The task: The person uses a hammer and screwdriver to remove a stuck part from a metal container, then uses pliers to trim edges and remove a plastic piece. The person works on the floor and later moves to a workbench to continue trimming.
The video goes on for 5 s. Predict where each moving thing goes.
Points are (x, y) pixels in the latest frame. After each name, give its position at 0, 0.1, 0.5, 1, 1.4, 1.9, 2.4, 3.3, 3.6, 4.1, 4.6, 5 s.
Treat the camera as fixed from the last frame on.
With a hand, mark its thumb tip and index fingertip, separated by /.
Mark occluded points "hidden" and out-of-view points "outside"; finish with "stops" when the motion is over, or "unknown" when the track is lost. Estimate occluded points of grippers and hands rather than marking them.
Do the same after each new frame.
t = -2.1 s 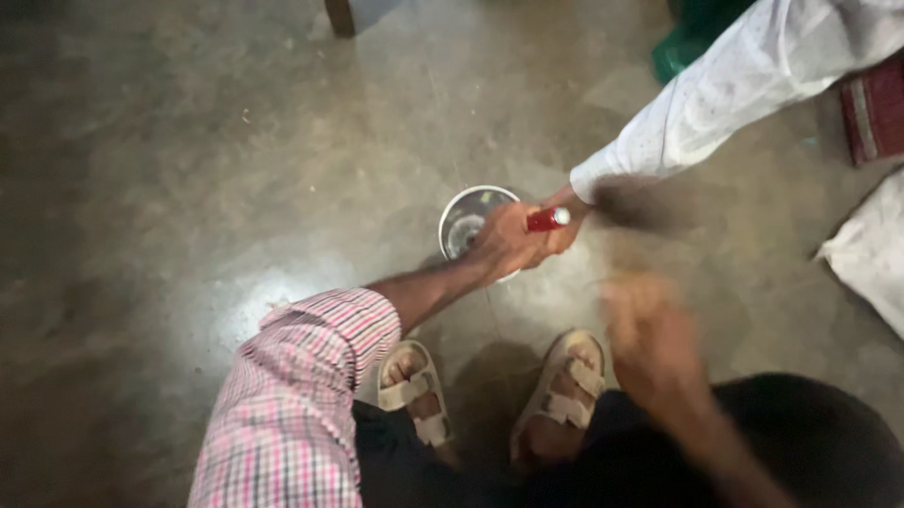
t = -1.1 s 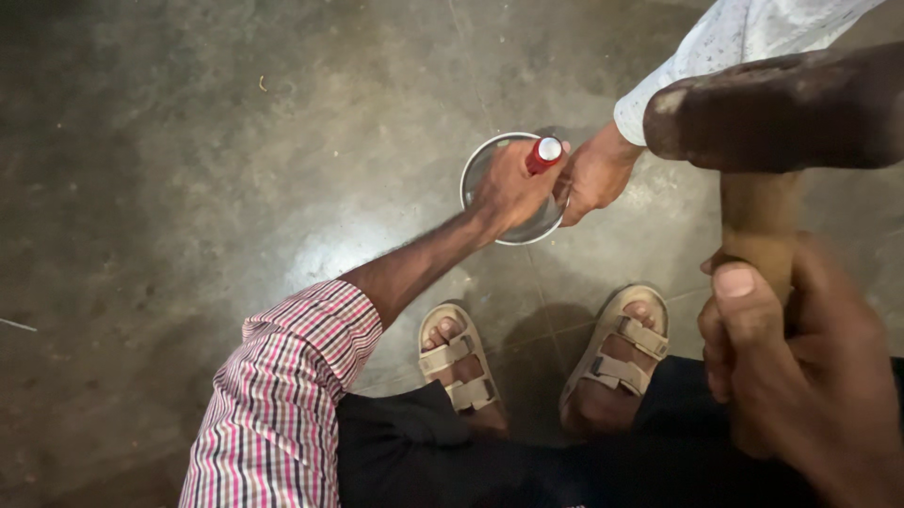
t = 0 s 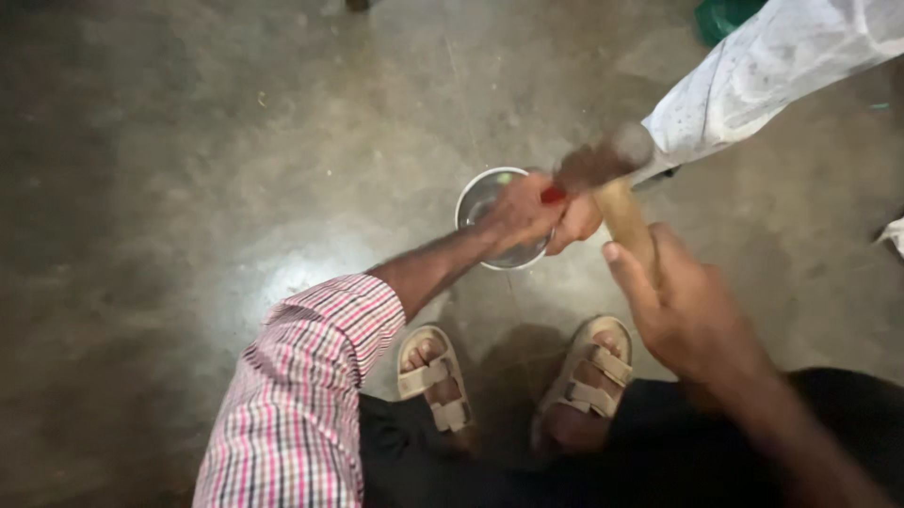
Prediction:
steel mixer jar with blue handle: (500, 217) (500, 217) (500, 217) (500, 217) (500, 217) (500, 217) (474, 225) (493, 235) (490, 231) (510, 255) (498, 268) (480, 251)
wooden-handled hammer: (619, 198) (628, 200) (652, 210) (762, 192) (720, 298) (632, 264) (648, 277) stops
red-handled screwdriver: (554, 193) (552, 191) (547, 188) (542, 135) (332, 201) (426, 263) stops
blue plastic jar base: hidden hidden hidden hidden hidden hidden (554, 249) (549, 272) (556, 272) (581, 247) (567, 267) (577, 265)
black round disc: hidden hidden hidden hidden hidden hidden hidden hidden hidden hidden (572, 323) (525, 351)
left hand: (569, 193)/(559, 204) (572, 193)/(564, 203) (565, 187)/(555, 192) (573, 137)/(556, 150) (356, 183)/(347, 193) (484, 271)/(471, 224) (413, 235)/(455, 256) (445, 222)/(482, 242) (443, 216)/(462, 239) (497, 231)/(516, 241) (442, 230)/(468, 245) (420, 214)/(451, 221)
right hand: (628, 256)/(639, 262) (630, 271)/(638, 281) (647, 286)/(651, 305) (722, 279)/(706, 280) (721, 337)/(735, 319) (627, 292)/(641, 268) (533, 298)/(559, 196) (537, 317)/(535, 234) (542, 313)/(550, 237) (569, 230)/(563, 218) (583, 234)/(557, 245) (588, 239)/(566, 247)

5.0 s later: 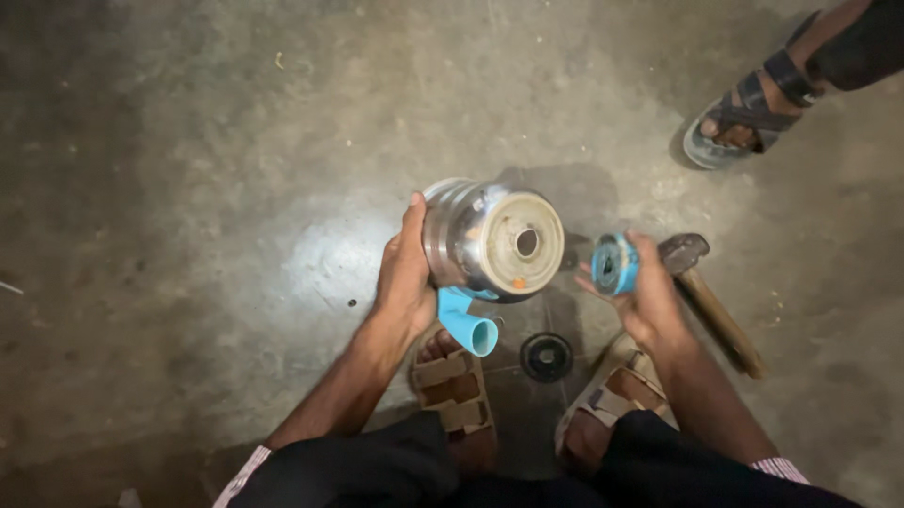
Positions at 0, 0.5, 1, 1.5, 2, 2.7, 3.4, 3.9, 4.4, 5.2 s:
steel mixer jar with blue handle: (492, 243) (508, 250) (520, 235) (514, 240) (521, 236) (515, 232) stops
wooden-handled hammer: (705, 296) (705, 296) (705, 296) (679, 266) (660, 256) (545, 242) (560, 236) (556, 237) (541, 248) (544, 250)
blue plastic jar base: (614, 264) (592, 220) stops
left hand: (414, 198)/(456, 206) (439, 212)/(475, 217) (515, 268)/(482, 203) (530, 287)/(500, 197) (531, 281)/(504, 190) (527, 276)/(501, 188) stops
right hand: (632, 234)/(603, 241) (553, 299)/(581, 205) (518, 284)/(541, 204) (666, 270)/(696, 249) (660, 294)/(660, 294) (566, 276)/(584, 256) (567, 270)/(587, 253) (560, 273)/(583, 254) (556, 277)/(580, 254) (557, 286)/(583, 264)

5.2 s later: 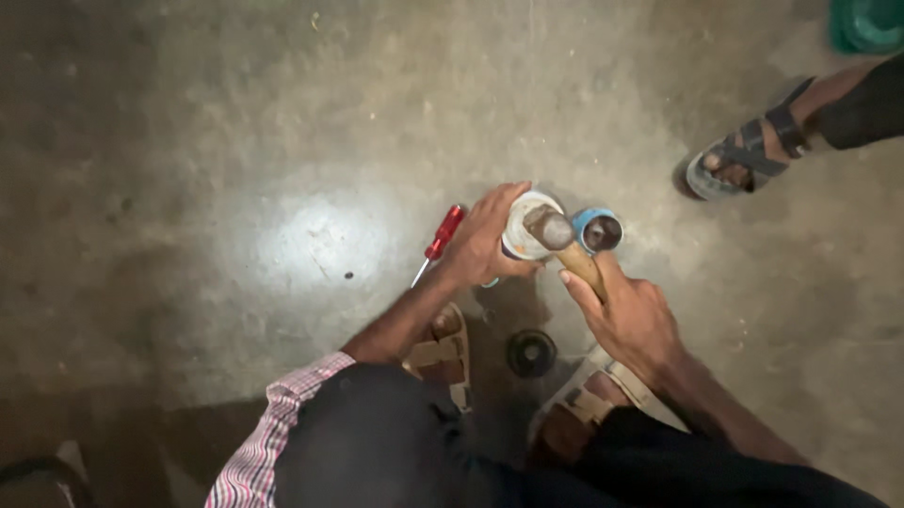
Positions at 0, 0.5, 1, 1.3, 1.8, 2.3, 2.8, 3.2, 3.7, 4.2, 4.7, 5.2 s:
steel mixer jar with blue handle: (531, 226) (532, 225) (528, 226) (530, 227) (533, 225) (530, 224) (501, 191) (525, 180) outside hidden hidden hidden
wooden-handled hammer: (565, 247) (556, 252) (560, 238) (573, 241) (578, 236) (566, 239) (685, 315) (675, 302) hidden hidden hidden hidden
left hand: (536, 268)/(523, 181) (535, 269)/(523, 182) (536, 269)/(520, 181) (537, 269)/(523, 181) (534, 265)/(522, 180) (535, 267)/(522, 182) (443, 167)/(464, 149) (435, 103)/(490, 110) unknown
right hand: (567, 282)/(591, 266) (557, 284)/(583, 269) (557, 275)/(584, 262) (568, 273)/(592, 254) (570, 268)/(595, 258) (565, 273)/(590, 257) (672, 337)/(699, 340) (687, 274)/(726, 248) outside/(794, 8) unknown

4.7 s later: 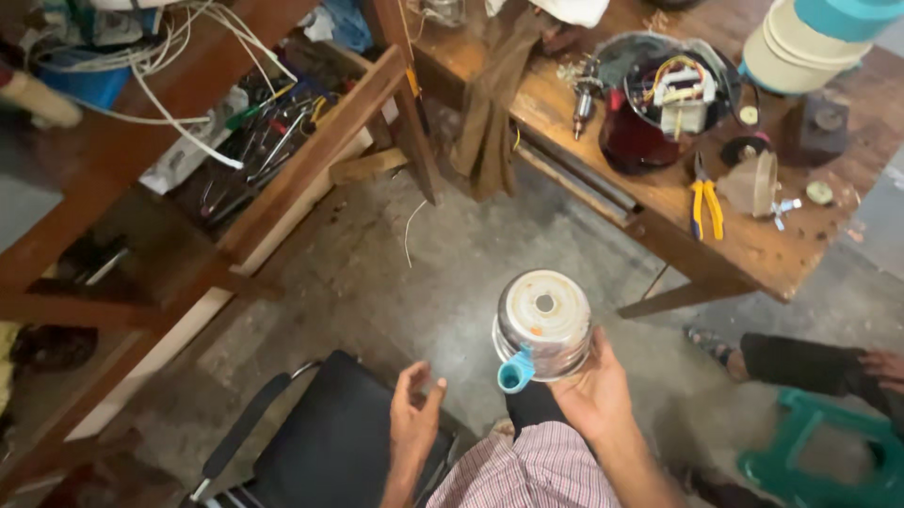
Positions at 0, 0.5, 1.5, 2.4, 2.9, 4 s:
steel mixer jar with blue handle: (544, 326) (567, 210) (539, 88) (541, 65) (551, 67) (549, 63)
brown rag: (489, 113) (489, 113) (518, 123) (514, 109) (521, 108) (526, 98)
left hand: (442, 379)/(426, 362) (470, 76)/(448, 68) (478, 65)/(486, 78) (501, 41)/(507, 75) (463, 37)/(508, 54) (518, 47)/(518, 55)
right hand: (596, 329)/(565, 316) (606, 184)/(581, 183) (559, 78)/(547, 89) (554, 58)/(544, 74) (574, 47)/(564, 60) (564, 42)/(552, 55)

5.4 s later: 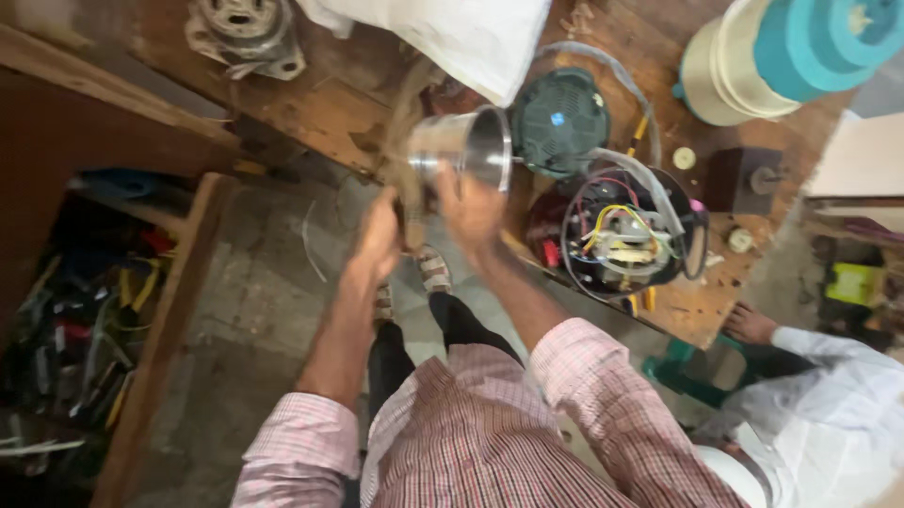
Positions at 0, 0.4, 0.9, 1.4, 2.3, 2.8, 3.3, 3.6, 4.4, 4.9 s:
steel mixer jar with blue handle: (460, 152) (474, 188) (423, 257) (360, 307) (207, 485) outside (170, 503) (234, 445) (397, 504) outside
brown rag: (405, 148) (355, 164) stops
yellow-handled pliers: hidden hidden hidden hidden hidden hidden (134, 318) (366, 452) outside outside
left hand: (392, 163)/(420, 160) (350, 161)/(321, 139) (439, 365)/(308, 256) (370, 431)/(237, 370) (266, 495)/(148, 477) outside outside/(112, 481) (287, 472)/(203, 423) outside outside
right hand: (432, 145)/(439, 174) (541, 167)/(507, 152) (483, 191)/(438, 193) (388, 210)/(359, 223) (132, 328)/(110, 310) (90, 279)/(71, 266) (128, 338)/(136, 317) (359, 475)/(342, 480) outside outside

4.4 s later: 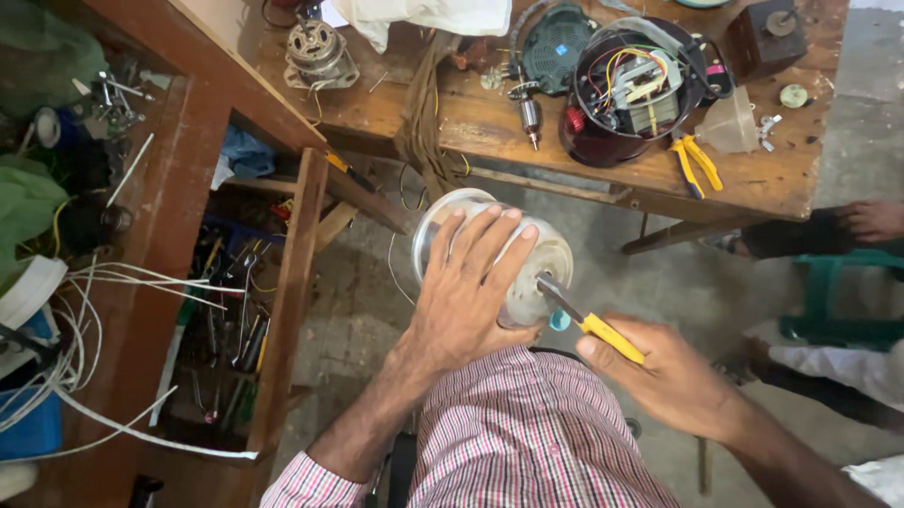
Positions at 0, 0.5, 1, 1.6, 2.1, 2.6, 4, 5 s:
steel mixer jar with blue handle: (508, 265) (511, 277) (521, 288) (498, 353) (483, 336) (478, 325) (488, 291) (498, 344)
yellow-handled pliers: (590, 322) (591, 331) (586, 341) (579, 395) (613, 374) (572, 358) (625, 312) (576, 367)
left hand: (535, 330)/(528, 233) (539, 335)/(539, 239) (535, 360)/(543, 232) (488, 391)/(536, 306) (466, 373)/(513, 285) (461, 373)/(504, 271) (423, 247)/(495, 256) (452, 274)/(517, 312)
right hand: (583, 350)/(591, 357) (567, 373)/(588, 380) (558, 383)/(582, 393) (561, 447)/(577, 442) (610, 399)/(609, 395) (573, 383)/(588, 374) (644, 325)/(625, 345) (544, 368)/(557, 364)

